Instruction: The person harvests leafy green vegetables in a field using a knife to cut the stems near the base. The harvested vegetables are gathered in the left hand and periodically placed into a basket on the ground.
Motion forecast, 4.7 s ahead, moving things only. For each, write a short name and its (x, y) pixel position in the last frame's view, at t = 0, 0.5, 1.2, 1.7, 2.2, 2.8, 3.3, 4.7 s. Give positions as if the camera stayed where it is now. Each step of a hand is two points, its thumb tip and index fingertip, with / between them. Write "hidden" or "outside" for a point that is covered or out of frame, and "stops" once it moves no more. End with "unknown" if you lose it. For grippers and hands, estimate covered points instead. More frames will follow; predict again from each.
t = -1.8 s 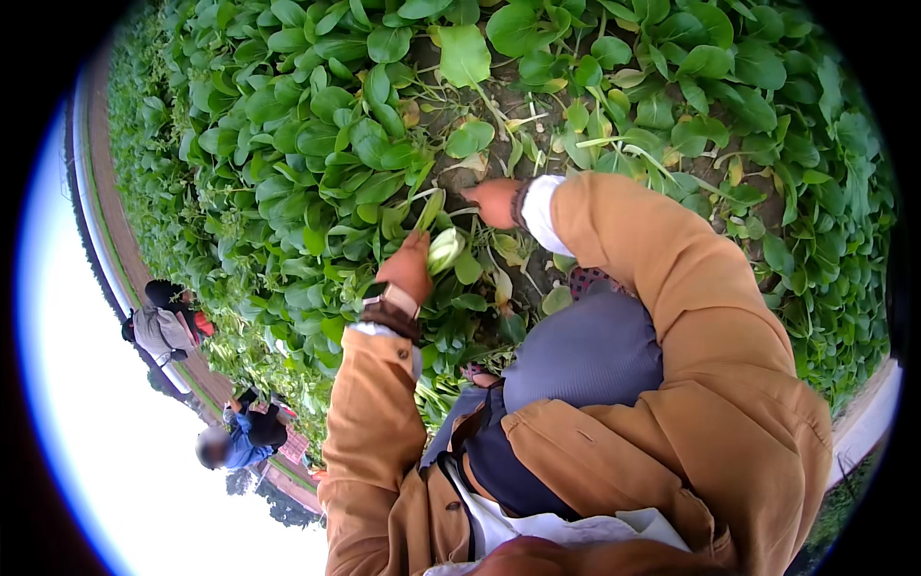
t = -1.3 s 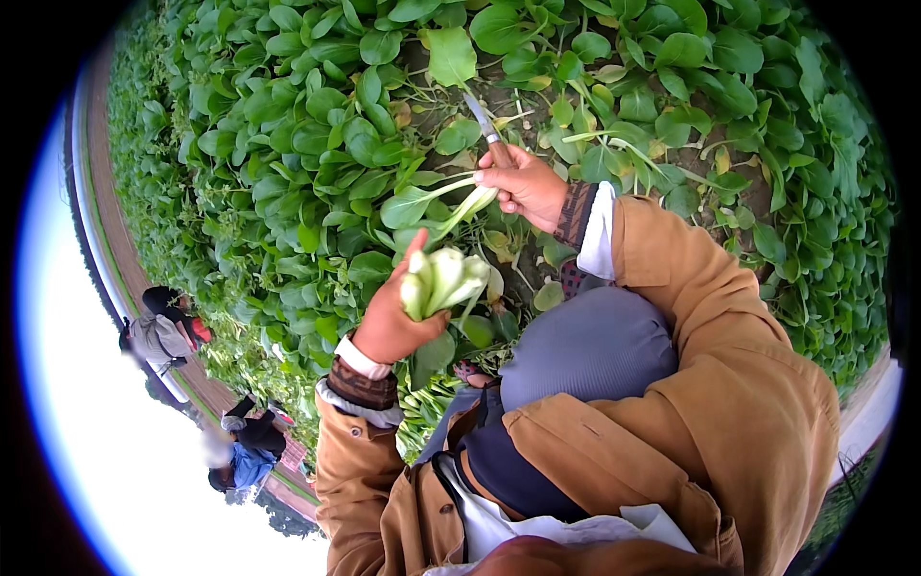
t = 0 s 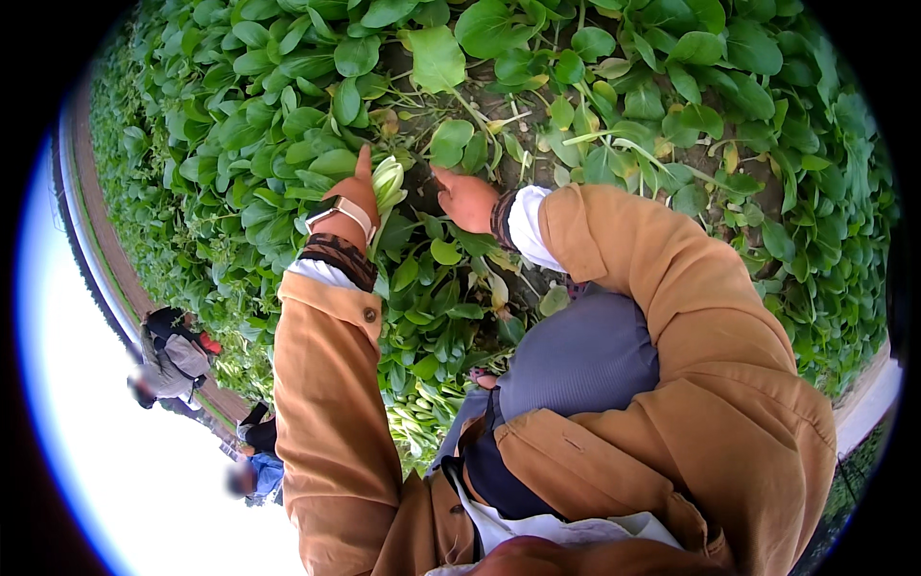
small knife with wooden handle: (433, 179) (430, 169) (405, 155) (323, 551) (397, 461) (437, 440) (442, 258) (471, 241)
bunch of bok choy: (384, 184) (382, 217) (353, 419) outside (381, 509) (382, 405) (356, 462) hidden
left hand: (369, 217)/(362, 151) (372, 238)/(373, 197) (400, 409)/(359, 312) (399, 570)/(380, 554) (388, 490)/(376, 493) (405, 403)/(375, 399) (387, 406)/(359, 390) (446, 291)/(440, 275)
right hand: (442, 195)/(434, 160) (454, 198)/(434, 171) (421, 262)/(406, 194) (332, 559)/(340, 539) (412, 469)/(414, 453) (454, 447)/(459, 433) (464, 273)/(459, 248) (494, 251)/(481, 241)

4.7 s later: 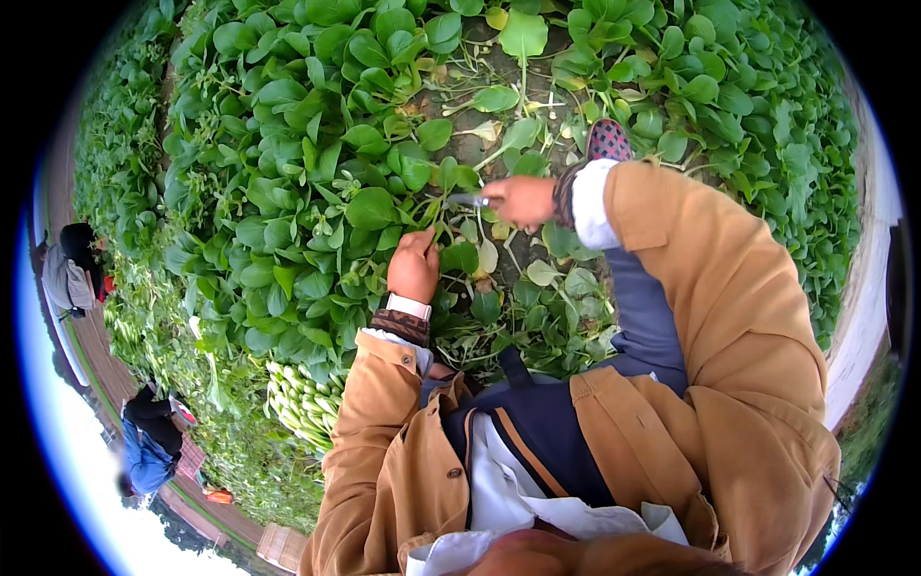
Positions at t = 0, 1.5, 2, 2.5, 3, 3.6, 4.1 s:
small knife with wooden handle: (476, 200) (465, 202) (448, 219) (477, 166) (479, 217) (458, 241) (462, 211)
bunch of bok choy: (427, 220) (453, 241) (442, 253) (491, 281) (484, 275) (457, 297) (442, 307)
left hand: (434, 246)/(432, 229) (446, 254)/(446, 229) (441, 269)/(427, 245) (503, 290)/(497, 255) (483, 290)/(482, 256) (447, 315)/(442, 288) (448, 323)/(453, 281)
right hand: (500, 211)/(483, 205) (479, 221)/(477, 211) (480, 238)/(451, 217) (484, 208)/(482, 186) (492, 231)/(494, 225) (488, 257)/(462, 237) (467, 212)/(475, 229)

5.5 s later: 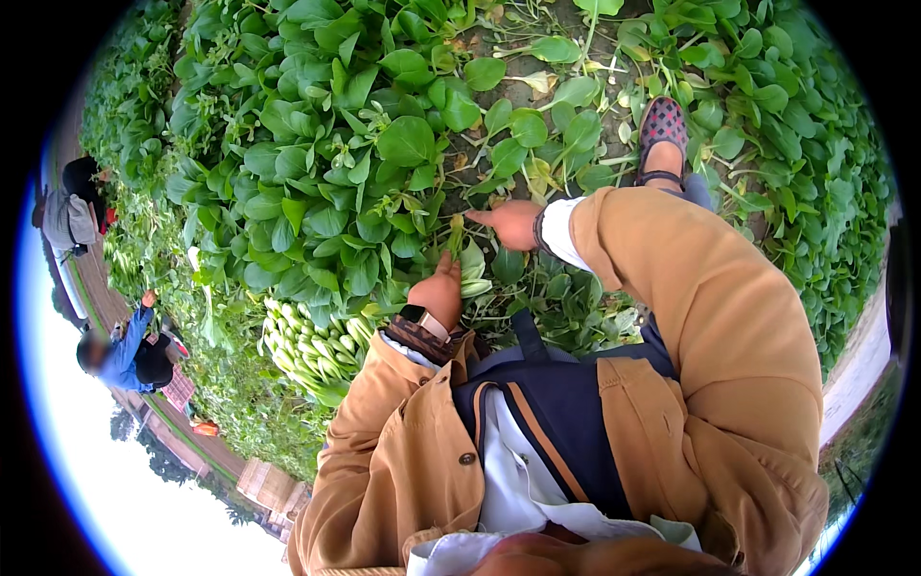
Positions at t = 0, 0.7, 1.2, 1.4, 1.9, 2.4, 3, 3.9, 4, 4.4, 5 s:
small knife with wooden handle: (468, 215) (508, 130) (507, 205) (475, 216) (468, 220) (489, 173) (504, 219) (483, 239) (491, 220) (456, 193) (460, 160)
bunch of bok choy: (471, 282) (483, 281) (491, 254) (475, 275) (482, 287) (500, 297) (491, 267) (471, 292) (463, 301) (450, 277) (464, 248)
left hand: (447, 293)/(456, 264) (479, 294)/(486, 257) (474, 271)/(476, 232) (458, 296)/(456, 256) (462, 292)/(460, 274) (484, 312)/(497, 263) (478, 289)/(465, 247) (450, 304)/(448, 299) (444, 316)/(440, 305) (469, 295)/(457, 264) (499, 257)/(486, 221)
right hand: (509, 234)/(470, 211) (515, 180)/(523, 147) (530, 218)/(518, 208) (516, 230)/(480, 212) (514, 239)/(473, 220) (495, 200)/(498, 199) (528, 228)/(516, 209) (506, 242)/(486, 237) (522, 226)/(495, 219) (477, 223)/(467, 215) (491, 229)/(476, 190)

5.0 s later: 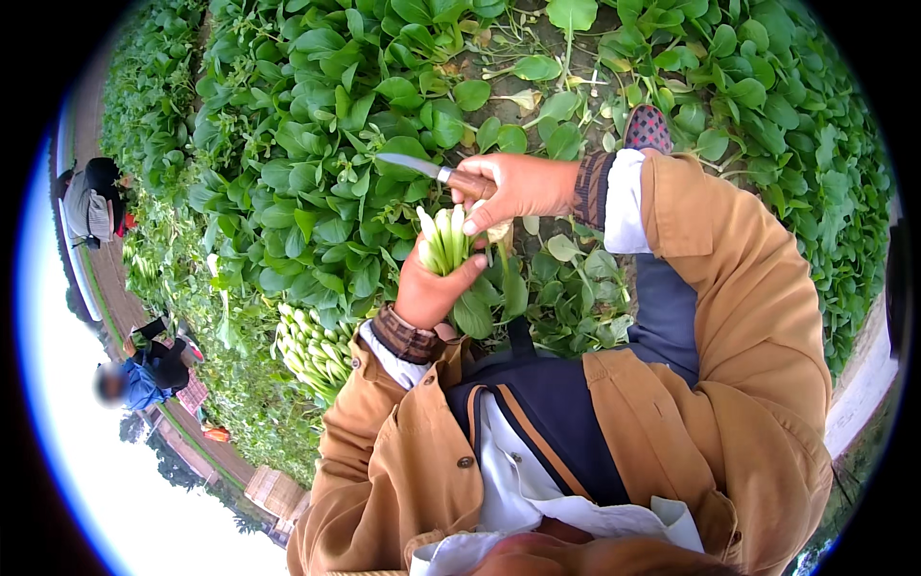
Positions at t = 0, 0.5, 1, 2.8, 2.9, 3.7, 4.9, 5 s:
small knife with wooden handle: (440, 173) (511, 127) (524, 121) (464, 172) (466, 173) (493, 153) (455, 121) (457, 123)
bunch of bok choy: (449, 251) (409, 246) (442, 238) (441, 229) (442, 231) (460, 271) (422, 167) (426, 167)
left hand: (480, 259)/(468, 226) (427, 238)/(423, 223) (462, 241)/(461, 222) (421, 236)/(419, 219) (421, 237)/(420, 220) (466, 282)/(463, 245) (400, 155)/(397, 151) (402, 154)/(399, 151)
right hand: (467, 232)/(457, 199) (548, 129)/(549, 119) (557, 136)/(554, 118) (495, 186)/(462, 159) (495, 187)/(463, 159) (502, 171)/(495, 171) (482, 152)/(462, 115) (480, 156)/(462, 118)

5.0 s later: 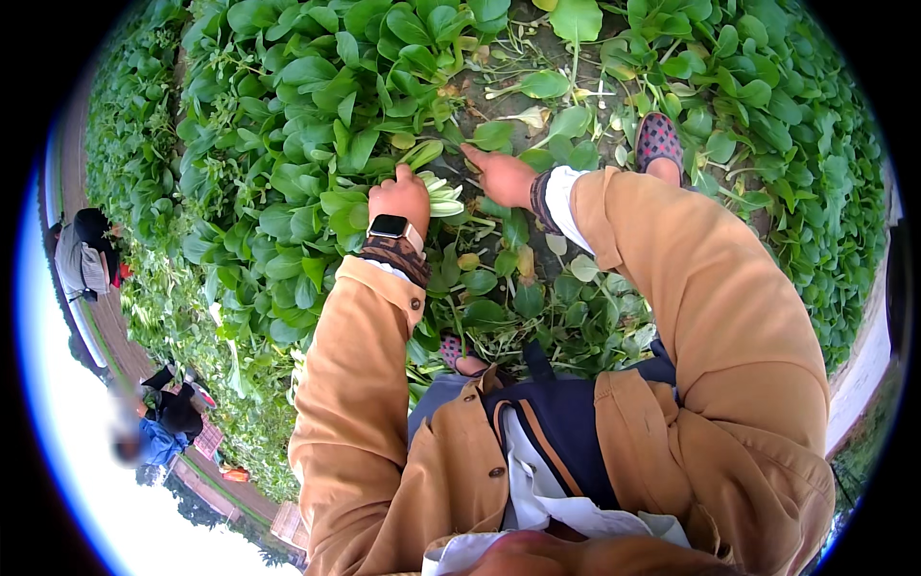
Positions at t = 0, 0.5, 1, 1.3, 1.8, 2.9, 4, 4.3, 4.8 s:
small knife with wooden handle: (462, 148) (489, 151) (507, 104) (493, 137) (458, 124) (472, 98) (487, 109) (472, 94) (457, 93)
bunch of bok choy: (436, 199) (443, 209) (488, 202) (459, 149) (414, 165) (456, 216) (433, 94) (401, 97) (397, 99)
left hand: (410, 187)/(406, 184) (412, 221)/(414, 199) (500, 226)/(493, 181) (424, 151)/(438, 105) (387, 160)/(387, 154) (449, 216)/(455, 205) (419, 75)/(420, 73) (375, 83)/(387, 80) (372, 93)/(388, 89)
right hand: (490, 182)/(467, 142) (494, 159)/(488, 158) (503, 127)/(507, 125) (509, 149)/(502, 140) (478, 155)/(461, 122) (474, 111)/(467, 133) (489, 126)/(492, 119) (472, 116)/(482, 84) (460, 126)/(463, 86)

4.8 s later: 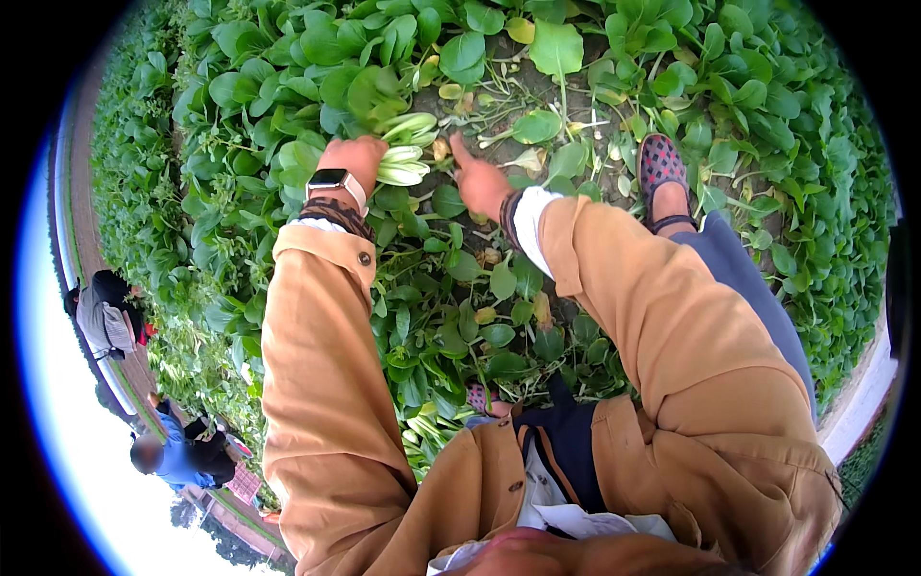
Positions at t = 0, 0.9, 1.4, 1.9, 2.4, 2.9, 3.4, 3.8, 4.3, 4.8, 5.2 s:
small knife with wooden handle: (455, 141) (474, 124) (235, 468) outside outside (579, 304) (579, 259) (545, 268) (492, 322) (478, 304) (485, 318)
bunch of bok choy: (394, 158) (387, 220) (308, 481) (347, 532) (354, 542) (341, 474) (345, 439) stops
left hand: (368, 154)/(384, 147) (382, 262)/(376, 215) (348, 520)/(289, 467) outside/(339, 537) (353, 564)/(351, 547) (354, 476)/(329, 479) (378, 461)/(346, 441) (396, 337)/(377, 308) (448, 365)/(447, 347) (435, 359)/(441, 352) (435, 358)/(438, 352)
right hand: (462, 175)/(460, 132) (480, 130)/(448, 138) (288, 518)/(261, 438) outside outside (582, 332)/(593, 324) (590, 287)/(600, 270) (553, 294)/(566, 279) (510, 332)/(495, 315) (492, 317)/(469, 294) (505, 331)/(482, 308)

